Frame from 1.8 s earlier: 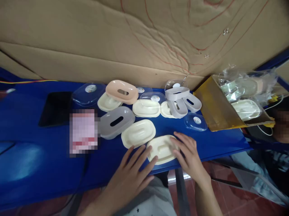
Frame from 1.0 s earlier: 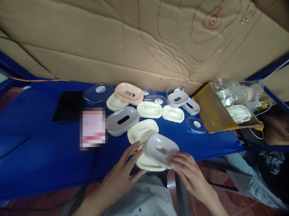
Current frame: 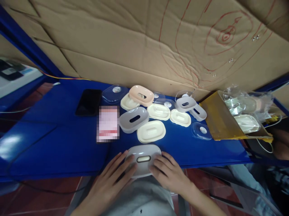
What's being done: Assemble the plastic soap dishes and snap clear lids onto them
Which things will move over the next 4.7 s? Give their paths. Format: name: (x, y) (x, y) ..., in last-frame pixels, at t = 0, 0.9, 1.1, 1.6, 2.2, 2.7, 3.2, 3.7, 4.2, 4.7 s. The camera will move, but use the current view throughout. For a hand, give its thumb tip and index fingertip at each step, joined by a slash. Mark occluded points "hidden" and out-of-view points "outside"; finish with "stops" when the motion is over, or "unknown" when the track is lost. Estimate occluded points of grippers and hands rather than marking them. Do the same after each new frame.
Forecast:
cream soap dish base: (151, 131) (153, 153) (150, 153) (174, 135) (176, 138) stops
gray slotted soap tray: (144, 160) (137, 159) (141, 155) (149, 147) (129, 158) (146, 162) (149, 155) (146, 156) (140, 158) (139, 158)
gray slotted soap tray: (134, 119) (134, 119) (134, 119) (134, 119) (135, 122) (142, 128) stops
clear lid with sticker: (165, 104) (165, 104) (165, 104) (165, 104) (165, 104) (165, 104) (162, 112) (148, 156) (142, 159) (141, 157)
left hand: (130, 173)/(137, 168) (138, 165)/(139, 151) (139, 165)/(144, 151) (139, 158)/(142, 152) (116, 174)/(117, 172) (133, 174)/(136, 171) (139, 164)/(144, 154) (137, 170)/(133, 147) stops
right hand: (155, 171)/(149, 169) (168, 163)/(159, 161) (163, 165)/(153, 162) (181, 148)/(176, 141) (144, 131)/(138, 125) (167, 115)/(164, 105) (162, 120)/(161, 104) (153, 173)/(148, 153) (145, 175)/(140, 155) (144, 172)/(138, 154)

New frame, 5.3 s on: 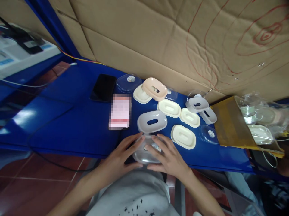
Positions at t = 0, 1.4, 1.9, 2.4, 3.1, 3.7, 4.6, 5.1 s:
gray slotted soap tray: (148, 149) (148, 152) (147, 151) (144, 146) (145, 143) (143, 145) (144, 128) (146, 115)
gray slotted soap tray: (152, 122) (152, 122) (152, 122) (152, 121) (151, 117) (151, 117) (186, 126) (162, 151)
clear lid with sticker: (149, 150) (148, 151) (147, 151) (153, 164) (153, 155) (146, 145) (147, 126) (149, 115)
left hand: (141, 160)/(144, 138) (140, 160)/(145, 138) (140, 159)/(145, 138) (135, 157)/(144, 148) (142, 153)/(146, 140) (142, 154)/(141, 135) (148, 136)/(145, 119) (147, 134)/(157, 121)
right hand: (146, 168)/(145, 146) (146, 168)/(144, 149) (143, 165)/(143, 146) (160, 132)/(151, 126) (148, 174)/(149, 145) (148, 158)/(143, 139) (192, 145)/(192, 136) (174, 167)/(169, 161)

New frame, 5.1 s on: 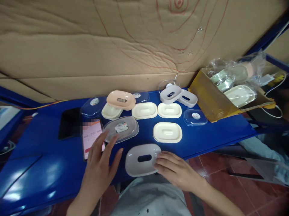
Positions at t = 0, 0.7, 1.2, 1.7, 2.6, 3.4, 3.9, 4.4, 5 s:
cream soap dish base: (168, 132) (166, 135) (166, 142) (159, 144) (145, 149) hidden hidden hidden hidden
gray slotted soap tray: (144, 160) (144, 160) (149, 153) (155, 154) (145, 151) (148, 154) (149, 156) (146, 157) (147, 136)
gray slotted soap tray: (187, 98) (187, 98) (187, 98) (187, 98) (187, 98) (187, 98) (187, 98) (187, 98) (196, 121)
clear lid with sticker: (195, 117) (195, 117) (195, 117) (195, 117) (196, 116) (152, 153) (151, 155) (147, 155) (147, 135)
left hand: (120, 150)/(118, 135) (140, 168)/(142, 154) (150, 162)/(144, 150) (157, 166)/(155, 151) (139, 162)/(141, 147) (142, 169)/(137, 143) (144, 171)/(140, 144) (142, 168)/(143, 148) (142, 147)/(144, 136)
right hand: (160, 170)/(153, 167) (174, 147)/(169, 143) (175, 157)/(170, 150) (170, 158)/(162, 151) (179, 124)/(179, 112) (156, 166)/(147, 153) (153, 170)/(143, 160) (155, 166)/(144, 147) (196, 131)/(193, 125)

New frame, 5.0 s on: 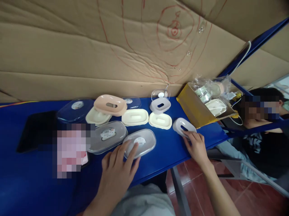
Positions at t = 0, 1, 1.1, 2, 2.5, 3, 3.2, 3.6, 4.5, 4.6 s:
cream soap dish base: (160, 121) (169, 147) (166, 154) (164, 155) (140, 172) (138, 168) (133, 172) (140, 169) hidden hidden
gray slotted soap tray: (184, 128) (162, 163) (166, 155) (163, 157) (140, 174) (138, 169) (132, 174) (141, 170) (143, 172) (143, 171)
gray slotted soap tray: (160, 106) (160, 106) (160, 106) (160, 106) (168, 126) (173, 130) stops
clear lid with sticker: (160, 95) (160, 95) (160, 95) (160, 95) (160, 95) (160, 95) (160, 103) (162, 168) (141, 175) (141, 174)
left hand: (133, 156)/(137, 143) (151, 177)/(151, 169) (157, 169)/(157, 162) (155, 168)/(159, 162) (130, 189)/(131, 177) (131, 184)/(128, 170) (123, 190)/(121, 174) (130, 184)/(129, 167) (138, 187)/(139, 168) (140, 185)/(141, 167)
right hand: (185, 137)/(182, 132) (180, 167)/(174, 161) (179, 166)/(181, 153) (182, 153)/(178, 141) (171, 135)/(167, 129) (171, 117)/(167, 113) (162, 104)/(160, 105) (174, 151)/(166, 151) (141, 158)/(137, 154) (140, 158)/(136, 155)

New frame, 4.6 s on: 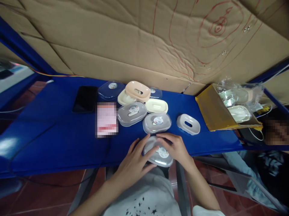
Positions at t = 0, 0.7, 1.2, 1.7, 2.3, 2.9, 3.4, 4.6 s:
cream soap dish base: (157, 106) (157, 106) (160, 110) (171, 126) (175, 139) (166, 143) (160, 148) (161, 149)
gray slotted soap tray: (157, 122) (175, 124) (185, 105) stops
gray slotted soap tray: (158, 152) (144, 146) (140, 141) (142, 133) (146, 125) stops
clear lid with sticker: (158, 121) (175, 123) (185, 103) stops
clear lid with sticker: (159, 151) (145, 146) (141, 140) (143, 132) (147, 124) stops
clear lid with sticker: (154, 93) (154, 93) (154, 93) (155, 94) (164, 110) (168, 141) (161, 146) (173, 120)
left hand: (154, 162)/(157, 147) (138, 155)/(142, 141) (135, 150)/(136, 137) (137, 143)/(141, 132) (165, 150)/(173, 147) (160, 151)/(164, 139) (153, 158)/(156, 147) (151, 158)/(152, 156)
right hand: (158, 140)/(155, 137) (181, 135)/(180, 126) (160, 124)/(157, 118) (159, 100)/(155, 95) (166, 120)/(167, 109) (174, 154)/(170, 142) (169, 160)/(163, 149) (147, 101)/(145, 94)

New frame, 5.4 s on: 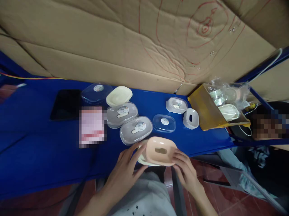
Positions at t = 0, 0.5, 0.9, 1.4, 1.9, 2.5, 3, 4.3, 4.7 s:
cream soap dish base: (149, 157) (153, 154) (155, 152) (154, 151) hidden hidden hidden hidden hidden
gray slotted soap tray: (122, 115) (122, 115) (122, 115) (122, 115) (122, 115) (122, 115) (122, 115) (136, 111) (143, 108)
gray slotted soap tray: (136, 130) (136, 130) (136, 130) (136, 130) (136, 130) (136, 130) (135, 131) (165, 120) (165, 120)
gray slotted soap tray: (191, 118) (191, 118) (191, 118) (191, 118) (191, 118) (191, 118) (191, 118) (130, 151) (127, 159)
peach slotted soap tray: (161, 151) (163, 143) (155, 153) (154, 151) (155, 149) (170, 133) (156, 102) stops
clear lid with sticker: (122, 113) (122, 113) (122, 113) (122, 113) (122, 113) (122, 113) (122, 113) (136, 110) (143, 107)
clear lid with sticker: (137, 129) (137, 129) (137, 129) (137, 129) (137, 129) (137, 129) (137, 129) (166, 119) (166, 119)
clear lid with sticker: (164, 123) (164, 123) (164, 123) (164, 122) (156, 148) (171, 131) (157, 100) stops
left hand: (144, 162)/(145, 145) (144, 162)/(149, 149) (144, 162)/(149, 152) (144, 162)/(146, 148) (147, 161)/(146, 143) (138, 153)/(142, 143) (133, 149)/(139, 138) (115, 170)/(128, 164) (109, 180)/(119, 174)
right hand: (177, 165)/(171, 160) (173, 159)/(169, 152) (164, 167)/(159, 160) (170, 132)/(169, 120) (166, 161)/(160, 150) (174, 143)/(175, 134) (169, 115)/(175, 103) (132, 121)/(132, 109) (117, 114)/(116, 108)

